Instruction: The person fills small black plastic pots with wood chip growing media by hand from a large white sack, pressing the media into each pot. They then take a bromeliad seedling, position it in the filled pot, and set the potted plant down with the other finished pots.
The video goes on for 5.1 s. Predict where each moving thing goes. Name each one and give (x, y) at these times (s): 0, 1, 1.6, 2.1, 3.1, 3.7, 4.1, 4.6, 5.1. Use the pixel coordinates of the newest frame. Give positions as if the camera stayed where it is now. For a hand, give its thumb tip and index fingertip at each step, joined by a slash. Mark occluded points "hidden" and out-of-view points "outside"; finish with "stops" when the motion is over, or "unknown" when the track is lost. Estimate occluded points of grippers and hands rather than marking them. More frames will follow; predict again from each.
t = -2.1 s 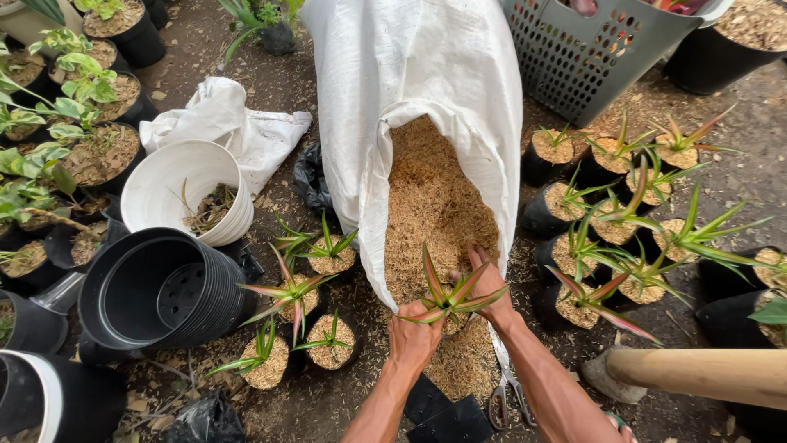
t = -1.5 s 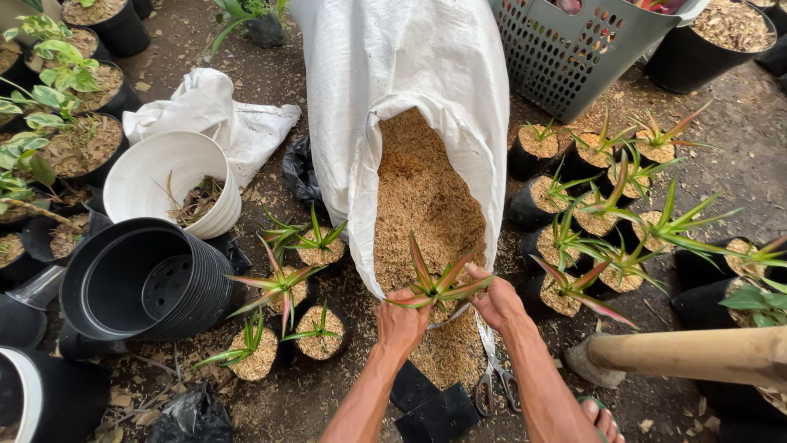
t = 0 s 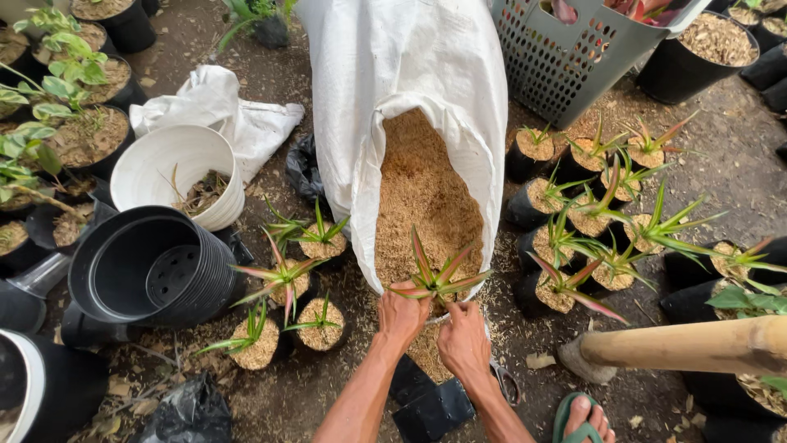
left hand: (432, 289)/(430, 289) (434, 287)/(431, 290) (427, 310)/(415, 301) (436, 329)/(437, 318) (438, 325)/(432, 308) (454, 334)/(437, 299) (456, 337)/(434, 303) (436, 332)/(433, 310) (414, 325)/(415, 298)
right hand: (448, 325)/(447, 305) (445, 303)/(451, 300) (455, 295)/(457, 300) (455, 326)/(449, 311) (469, 292)/(467, 289) (452, 273)/(458, 267) (473, 277)/(468, 276) (461, 291)/(453, 285) (455, 310)/(438, 303)

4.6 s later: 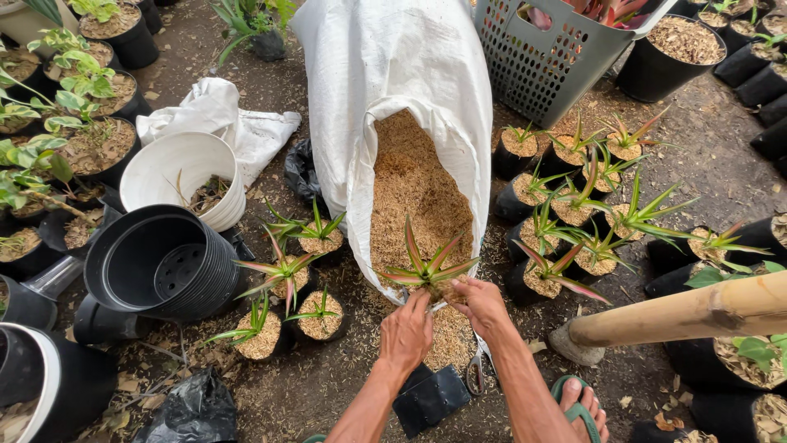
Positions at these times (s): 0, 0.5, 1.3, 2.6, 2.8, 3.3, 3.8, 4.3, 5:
left hand: (427, 314)/(424, 293) (406, 307)/(407, 282) (419, 314)/(421, 291) (429, 283)/(421, 269) stops
right hand: (449, 274)/(442, 270) (444, 292)/(429, 287) (440, 300)/(434, 290) (441, 220)/(443, 230) (429, 228)/(428, 225) (425, 251)/(416, 249) (452, 229)/(437, 241) (444, 279)/(441, 269) (436, 270)/(431, 257)

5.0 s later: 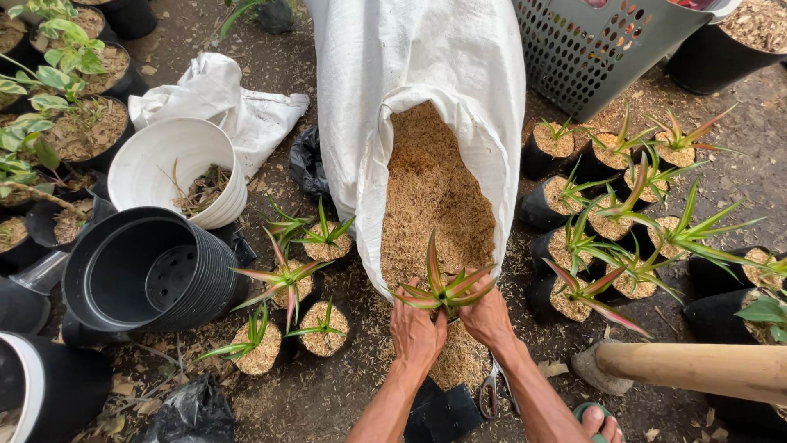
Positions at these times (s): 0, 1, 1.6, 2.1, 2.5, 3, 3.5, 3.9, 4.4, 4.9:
left hand: (444, 308)/(434, 293) (451, 306)/(440, 295) (448, 314)/(442, 300) (450, 335)/(443, 317) (445, 331)/(416, 301) (449, 310)/(438, 295) (444, 305)/(435, 287) (443, 305)/(433, 290) (448, 303)/(437, 289) (441, 313)/(428, 299)
right hand: (455, 292)/(450, 277) (456, 294)/(455, 285) (455, 306)/(461, 316) (458, 298)/(463, 304) (462, 296)/(469, 309) (460, 281)/(464, 289) (450, 313)/(456, 313) (476, 288)/(478, 286) (472, 274)/(471, 266) (478, 301)/(463, 298)

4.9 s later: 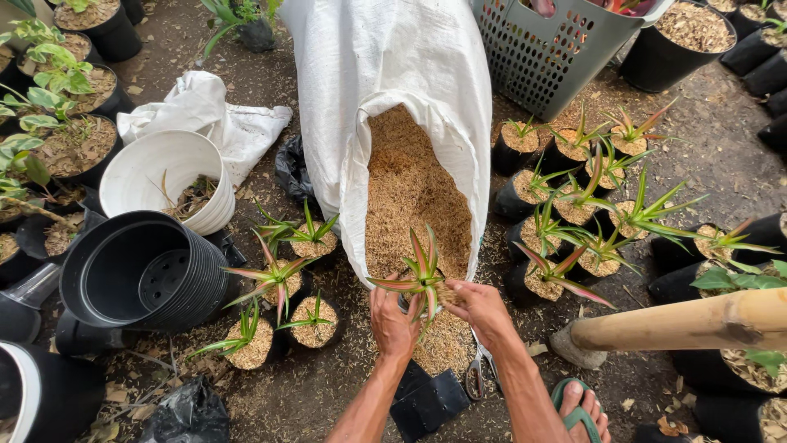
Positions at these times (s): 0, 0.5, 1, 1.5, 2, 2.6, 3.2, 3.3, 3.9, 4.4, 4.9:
left hand: (421, 294)/(408, 282) (422, 316)/(415, 299) (425, 311)/(422, 299) (425, 311)/(420, 295) (408, 300)/(395, 290) (411, 286)/(408, 269) (409, 289)/(408, 280) (406, 290)/(405, 281) (403, 291)/(392, 303) (400, 289)/(390, 300) (398, 287)/(389, 298)
right hand: (455, 281)/(441, 280) (444, 297)/(439, 293) (447, 316)/(436, 296) (441, 295)/(443, 292) (431, 295)/(444, 310) (439, 292)/(443, 299) (427, 286)/(435, 297) (431, 283)/(435, 281) (416, 305)/(421, 281) (408, 295)/(416, 280) (413, 293)/(417, 284)

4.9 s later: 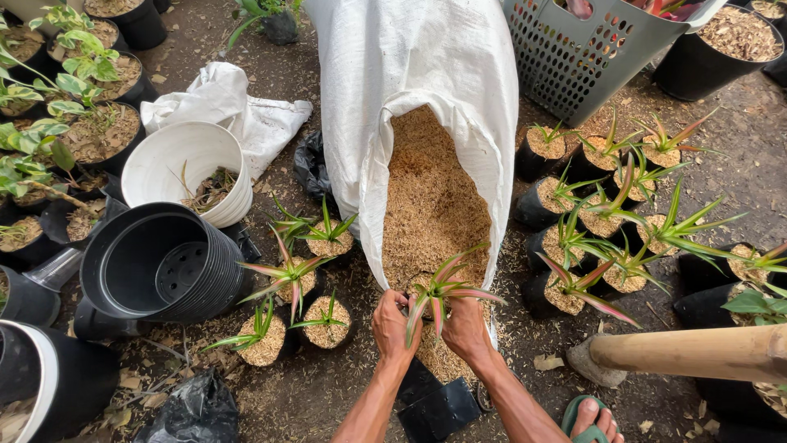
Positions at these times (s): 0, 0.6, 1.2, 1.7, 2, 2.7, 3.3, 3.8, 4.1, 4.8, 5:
left hand: (415, 294)/(405, 304) (421, 306)/(407, 296) (425, 319)/(421, 297) (427, 314)/(421, 296) (425, 318)/(421, 293) (430, 319)/(420, 294) (435, 315)/(422, 291) (440, 321)/(427, 300) (437, 324)/(428, 301) (435, 321)/(425, 293) (430, 328)/(420, 298)
right hand: (431, 301)/(435, 292) (427, 292)/(435, 293) (428, 294)/(433, 293) (424, 295)/(434, 288) (421, 297)/(434, 287) (457, 261)/(464, 245) (474, 241)/(465, 245) (451, 282)/(439, 270) (457, 280)/(449, 261) (455, 287)/(458, 290) (448, 298)/(450, 308)

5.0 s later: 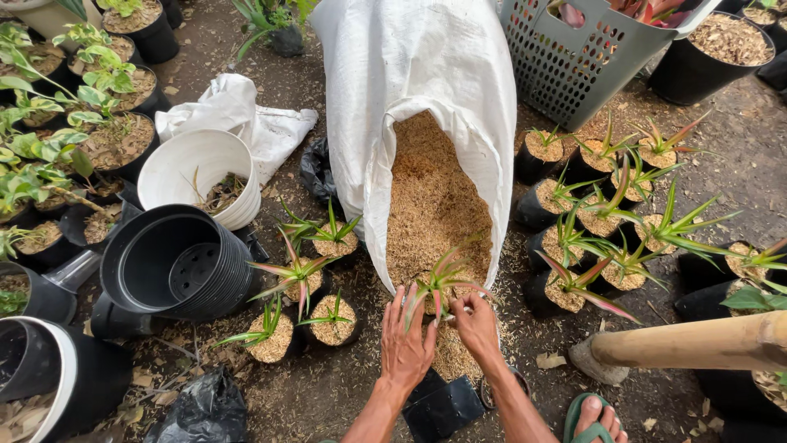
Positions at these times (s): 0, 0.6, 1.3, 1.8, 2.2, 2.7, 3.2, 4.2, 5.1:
small black pot with bromeliad seedling: (435, 293) (432, 291) (436, 293) (436, 298) (435, 298) (434, 298) (434, 297) (438, 297) (413, 263)
left hand: (433, 323)/(423, 294) (437, 316)/(422, 293) (440, 322)/(424, 290) (431, 329)/(416, 289) (413, 329)/(403, 292) (426, 336)/(421, 294) (435, 332)/(427, 297) (421, 287)/(403, 286) (385, 245)/(383, 233)
right hand: (450, 293)/(452, 303) (446, 254)/(453, 229) (483, 258)/(477, 255) (482, 311)/(473, 305) (448, 301)/(436, 283) (461, 313)/(447, 304) (462, 293)/(451, 280) (456, 280)/(459, 289) (450, 246)/(457, 260)

